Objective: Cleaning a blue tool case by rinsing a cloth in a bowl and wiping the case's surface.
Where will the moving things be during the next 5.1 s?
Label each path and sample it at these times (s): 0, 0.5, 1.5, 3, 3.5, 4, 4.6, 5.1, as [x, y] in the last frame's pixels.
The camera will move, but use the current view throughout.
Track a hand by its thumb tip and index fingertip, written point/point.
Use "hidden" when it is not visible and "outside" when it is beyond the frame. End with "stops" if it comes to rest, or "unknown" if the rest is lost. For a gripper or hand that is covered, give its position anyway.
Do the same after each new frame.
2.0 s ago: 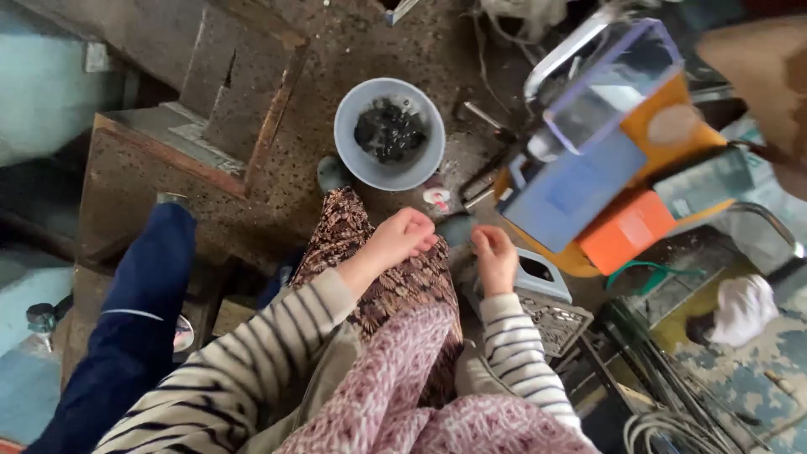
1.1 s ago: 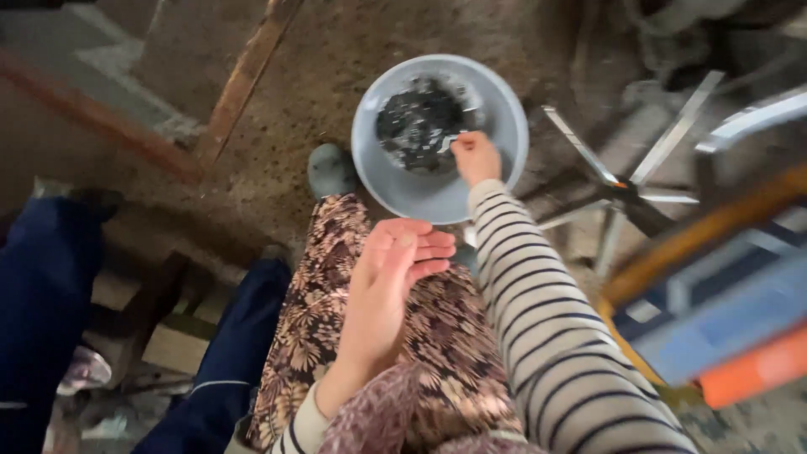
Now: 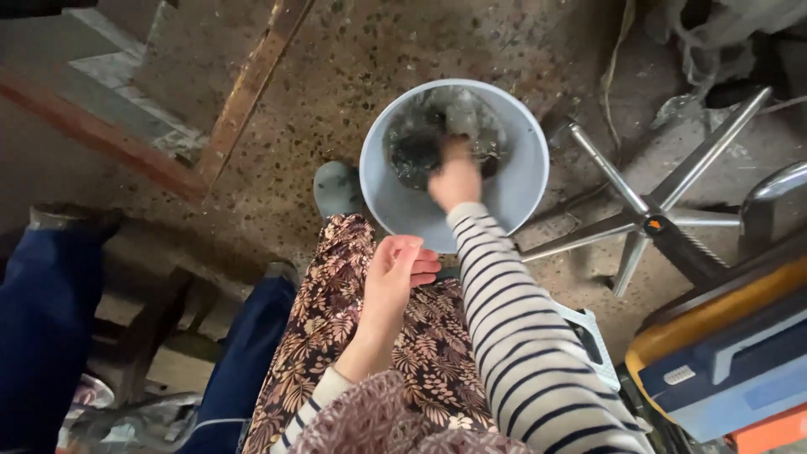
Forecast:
dark grey cloth: [435, 154] [476, 194] [450, 142] [449, 235] [463, 263] [473, 268] [464, 269] [457, 270]
left hand: [414, 242]/[421, 243] [454, 252]/[465, 198] [432, 235]/[429, 220] [475, 277]/[453, 229] [473, 266]/[461, 260] [479, 294]/[464, 258] [523, 370]/[466, 344] [458, 263]/[439, 291]
right hand: [438, 169]/[444, 143] [485, 260]/[477, 241] [455, 156]/[466, 151] [464, 202]/[444, 194] [510, 196]/[489, 244] [496, 224]/[473, 255] [464, 263]/[459, 241] [449, 272]/[466, 236]

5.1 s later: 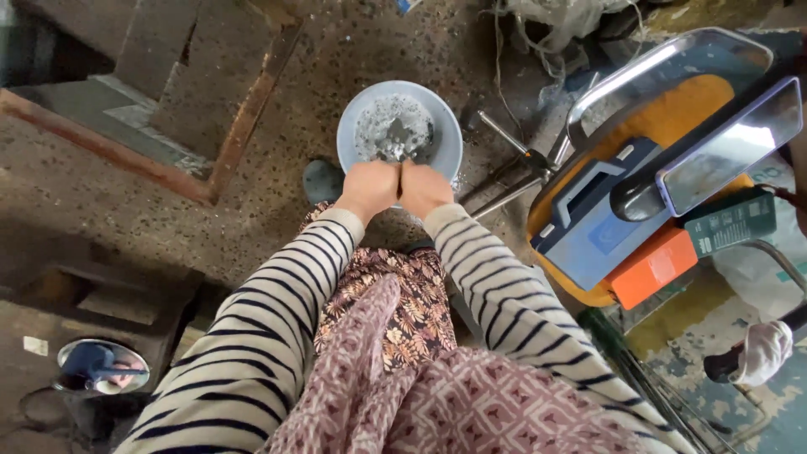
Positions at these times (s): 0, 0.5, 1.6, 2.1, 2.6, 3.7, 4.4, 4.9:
dark grey cloth: [400, 184] [418, 186] outside outside outside outside outside outside
left hand: [399, 177]/[389, 190] [409, 181]/[417, 166] [467, 442]/[499, 419] outside outside outside outside outside
right hand: [399, 196]/[407, 174] [400, 205]/[413, 183] outside outside outside outside outside outside

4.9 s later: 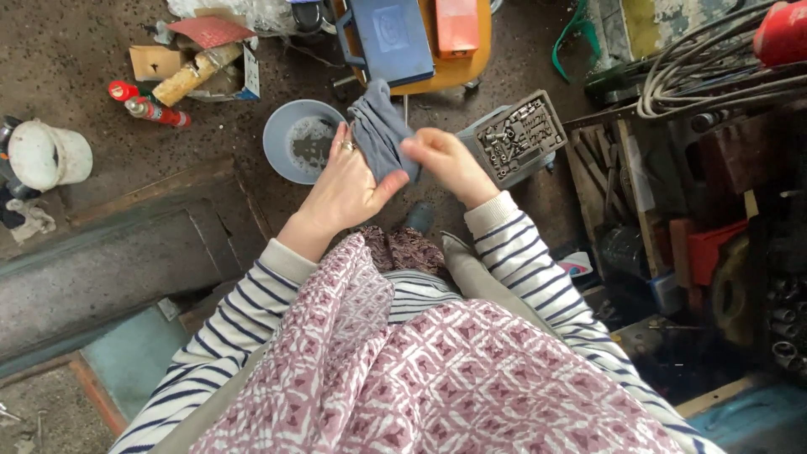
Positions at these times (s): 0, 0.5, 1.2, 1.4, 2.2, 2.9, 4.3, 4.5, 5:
dark grey cloth: [382, 136] [407, 134] [410, 90] [398, 76] [384, 70] [419, 138] [374, 182] [393, 188] [439, 160]
left hand: [413, 178]/[389, 124] [377, 135]/[377, 106] [363, 104]/[377, 75] [367, 75]/[373, 48] [374, 66]/[364, 45] [354, 147]/[368, 160] [357, 154]/[354, 159] [351, 151]/[348, 157] [370, 155]/[360, 148]
right hand: [403, 143]/[412, 156] [458, 111]/[485, 93] [464, 24]/outside [480, 72]/[471, 70] [419, 140]/[420, 135] [458, 103]/[441, 113] [393, 207]/[399, 154] [412, 157]/[392, 164] [452, 145]/[437, 143]

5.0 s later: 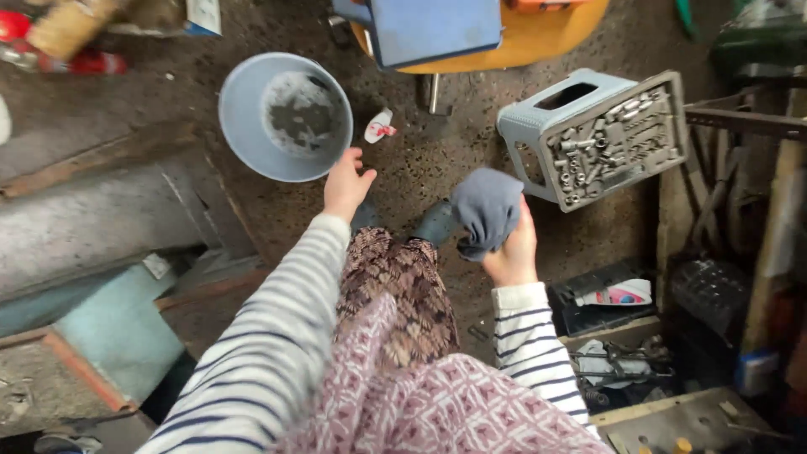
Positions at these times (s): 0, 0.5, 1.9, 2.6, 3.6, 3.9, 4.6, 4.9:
dark grey cloth: [485, 212] [488, 188] [424, 180] [488, 206] [534, 215] [521, 156] [468, 27] outside
blue tool case: [435, 25] [435, 25] [435, 25] [435, 25] [435, 25] outside outside outside
white cleaner bottle with red cap: [378, 126] [381, 128] [414, 245] [374, 126] hidden hidden [353, 99] [353, 99]
left hand: [374, 171]/[359, 155] [382, 142]/[368, 133] [419, 232]/[403, 223] [375, 138]/[357, 130] [406, 46]/[376, 83] [395, 39]/[369, 77] outside outside
right hand: [512, 190]/[485, 181] [517, 170]/[494, 165] [448, 151]/[427, 157] [515, 178]/[490, 178] [578, 182]/[541, 176] [567, 111]/[527, 112] [475, 72]/[465, 39] outside

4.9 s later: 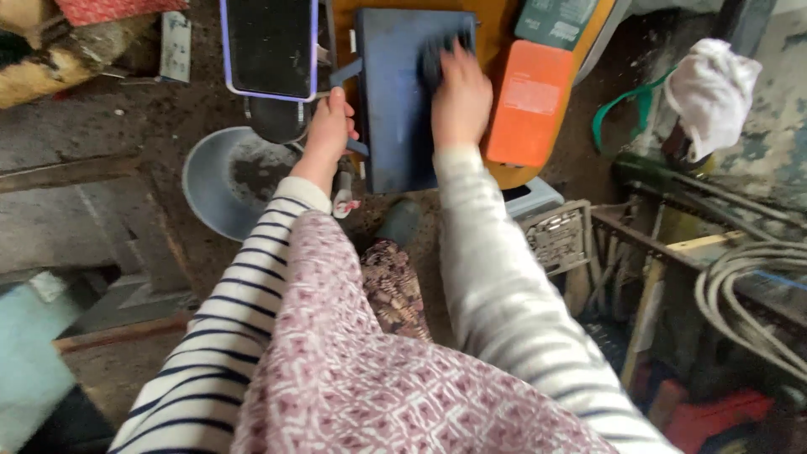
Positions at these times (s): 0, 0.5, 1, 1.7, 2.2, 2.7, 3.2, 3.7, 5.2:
dark grey cloth: [441, 59] [445, 73] [436, 83] [361, 98] [364, 91] [371, 43] [374, 15] [419, 4] [407, 13]
blue tool case: [406, 98] [414, 98] [415, 105] [419, 110] [420, 109] [419, 106] [422, 106] [408, 108] [412, 104]
right hand: [454, 82]/[443, 53] [450, 84]/[446, 63] [440, 93]/[434, 78] [374, 140]/[363, 114] [375, 132]/[362, 103] [372, 87]/[367, 58] [375, 55]/[365, 20] [418, 35]/[415, 1] [394, 64]/[388, 16]

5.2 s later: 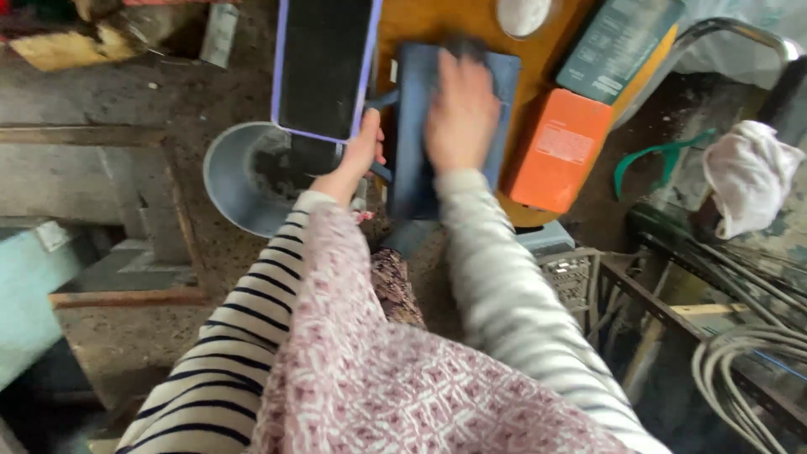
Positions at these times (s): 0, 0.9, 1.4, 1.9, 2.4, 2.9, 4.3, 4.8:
dark grey cloth: [464, 54] [427, 194] [487, 135] [498, 145] [503, 93] [510, 74] [471, 231] [511, 245]
blue tool case: [448, 131] [445, 136] [441, 132] [453, 124] [442, 124] [438, 124] [450, 141] [458, 145]
left hand: [374, 112]/[382, 140] [368, 115]/[377, 138] [367, 102]/[375, 127] [436, 215]/[450, 132] [424, 220]/[440, 135] [438, 216]/[440, 132] [442, 215]/[446, 138] [449, 220]/[450, 138]
right hand: [442, 100]/[446, 55] [415, 232]/[408, 199] [467, 161]/[481, 128] [487, 150]/[506, 144] [491, 97]/[509, 91] [494, 72]/[508, 77] [483, 229]/[483, 218] [498, 255]/[497, 250]

